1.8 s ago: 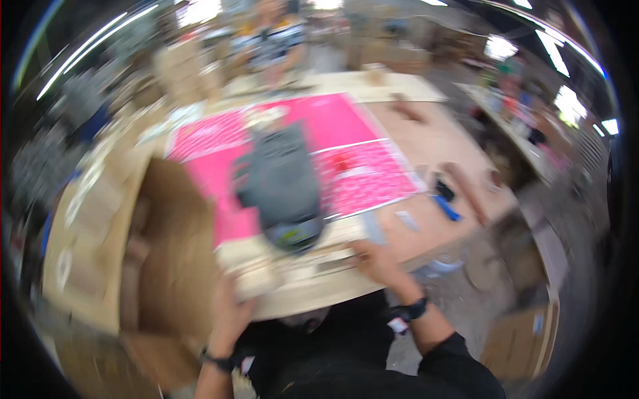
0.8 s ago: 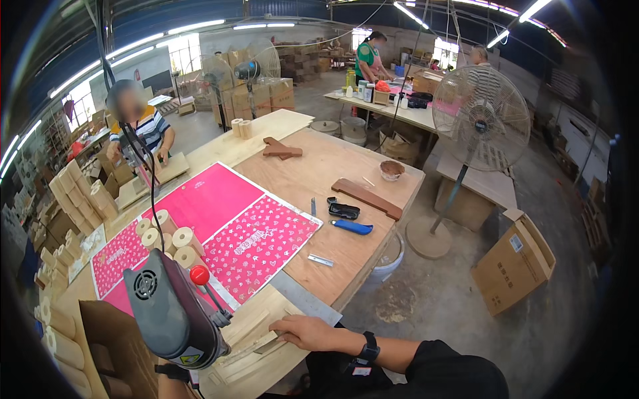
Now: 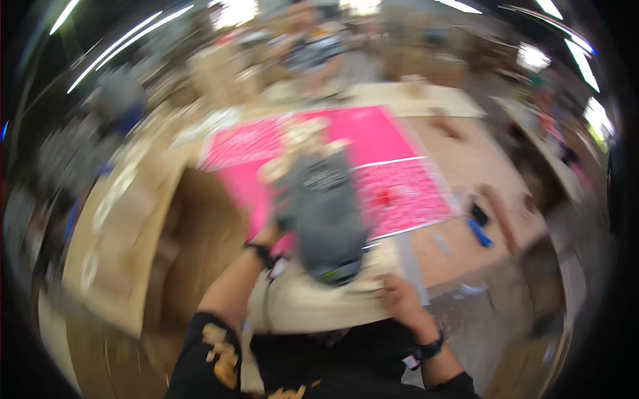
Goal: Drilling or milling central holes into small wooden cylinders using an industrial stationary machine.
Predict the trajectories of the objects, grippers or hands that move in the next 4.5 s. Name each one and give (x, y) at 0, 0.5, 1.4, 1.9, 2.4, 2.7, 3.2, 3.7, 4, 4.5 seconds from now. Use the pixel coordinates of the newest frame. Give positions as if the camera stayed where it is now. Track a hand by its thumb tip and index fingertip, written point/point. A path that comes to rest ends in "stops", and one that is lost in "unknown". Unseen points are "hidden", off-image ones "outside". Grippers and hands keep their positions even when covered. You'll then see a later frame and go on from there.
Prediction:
pale wooden cylinder: hidden hidden (221, 260) (225, 265) (254, 275) (269, 285) (276, 288) (278, 288) (281, 284) (312, 290)
wooden strip jig: (351, 289) (346, 289) (332, 284) (333, 280) (330, 279) (335, 280) (337, 283) (341, 286) (343, 287) (348, 284)
left hand: (302, 216)/(297, 199) (175, 239)/(167, 233) (227, 266)/(200, 251) (228, 278)/(201, 257) (245, 291)/(244, 262) (259, 290)/(252, 278) (262, 289)/(256, 282) (268, 287)/(258, 286) (274, 282)/(265, 283) (304, 299)/(292, 292)
right hand: (381, 291)/(377, 279) (377, 290)/(375, 276) (367, 288)/(364, 274) (365, 287)/(362, 274) (364, 286)/(360, 274) (365, 288)/(363, 275) (366, 290)/(362, 277) (377, 291)/(374, 278) (378, 291)/(376, 277) (373, 287)/(372, 270)

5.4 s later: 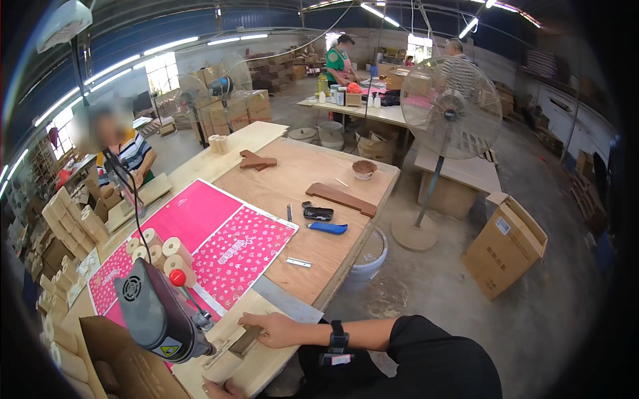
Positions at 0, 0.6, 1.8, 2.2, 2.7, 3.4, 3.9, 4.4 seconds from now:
pale wooden cylinder: (222, 366) (225, 367) (228, 363) (229, 369) (221, 391) (226, 387) (222, 367) (223, 366)
wooden strip jig: (239, 344) hidden hidden (245, 340) (251, 357) (249, 352) (238, 341) (242, 340)
drill press lever with red knob: (178, 278) (228, 331) (244, 343) (180, 277) stops
left hand: (230, 381)/(207, 373) (230, 383)/(208, 372) (239, 373)/(215, 364) (239, 384)/(201, 372) outside/(217, 388) (235, 398)/(209, 382) (236, 374)/(203, 368) (236, 375)/(203, 370)
right hand: (258, 337)/(239, 320) (216, 339)/(221, 333) (233, 346)/(230, 339) (217, 308)/(209, 299) (273, 335)/(264, 331) (269, 336)/(261, 329) (257, 335)/(245, 318) (238, 311)/(227, 293)

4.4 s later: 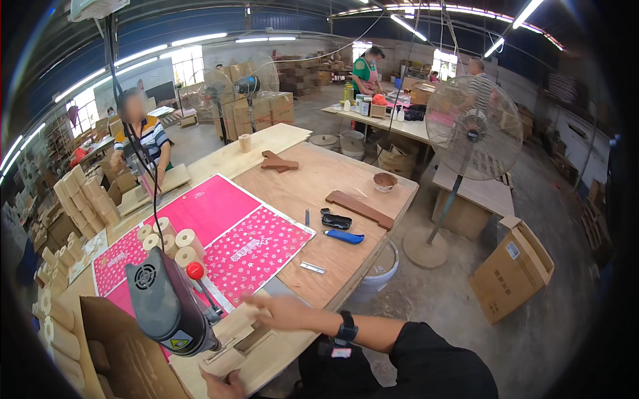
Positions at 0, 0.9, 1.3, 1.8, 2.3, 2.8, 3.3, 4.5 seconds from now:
pale wooden cylinder: (223, 362) (229, 357) (229, 356) (228, 355) (231, 364) (223, 384) (225, 383) (223, 360)
wooden strip jig: (247, 336) (247, 336) (246, 338) (245, 340) (244, 342) (256, 354) (252, 350) (247, 339)
drill press lever with red knob: (196, 271) (266, 339) (194, 276) (254, 339) (190, 269) (190, 269) (190, 269) (199, 277)
left hand: (235, 372)/(202, 363) (240, 370)/(205, 359) (242, 369)/(210, 359) (246, 365)/(212, 355) (241, 380)/(206, 365) outside/(209, 389) (232, 395)/(210, 379) (234, 372)/(202, 364)
right hand: (248, 310)/(239, 291) (260, 345)/(252, 338) (195, 288)/(205, 289) (252, 348)/(247, 340) (246, 328)/(233, 314) (277, 341)/(267, 331) (273, 341)/(264, 330) (188, 284)/(191, 278)

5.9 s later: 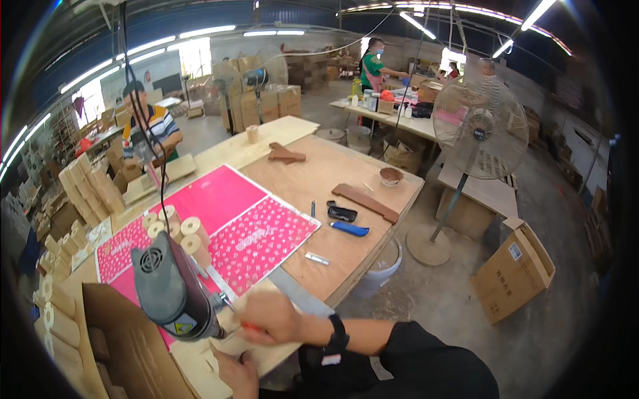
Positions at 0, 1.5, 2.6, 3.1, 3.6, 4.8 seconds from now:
pale wooden cylinder: (230, 344) (178, 325) hidden hidden hidden hidden
pale wooden cylinder: hidden hidden hidden hidden (188, 365) (230, 352)
drill press lever with red knob: (251, 326) (201, 255) stops
left hand: (248, 351)/(214, 341) (185, 336)/(162, 320) (105, 332)/(91, 327) (133, 343)/(113, 332) (177, 368)/(176, 361) (227, 359)/(218, 356)
right hand: (236, 321)/(235, 311) (292, 317)/(284, 309) (284, 331)/(273, 318) (274, 331)/(266, 319) (283, 324)/(274, 314) (268, 321)/(261, 307)

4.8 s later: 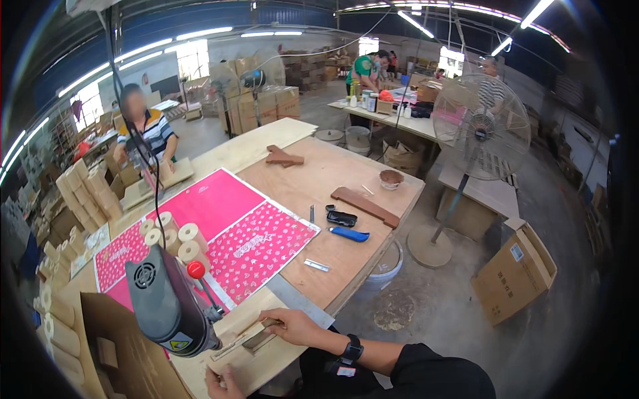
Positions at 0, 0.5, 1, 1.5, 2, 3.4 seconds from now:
drill press lever with red knob: (196, 270) (196, 270) (196, 270) (201, 285) (256, 338) (253, 341)
left hand: (227, 368)/(217, 365) (236, 375)/(210, 364) (231, 371)/(207, 362) (230, 370)/(205, 362) (237, 372)/(217, 367) (249, 364)/(225, 361)
right hand: (268, 330)/(260, 316) (258, 338)/(248, 319) (226, 292)/(221, 277) (185, 288)/(197, 286) (257, 348)/(250, 341) (237, 336)/(238, 328)

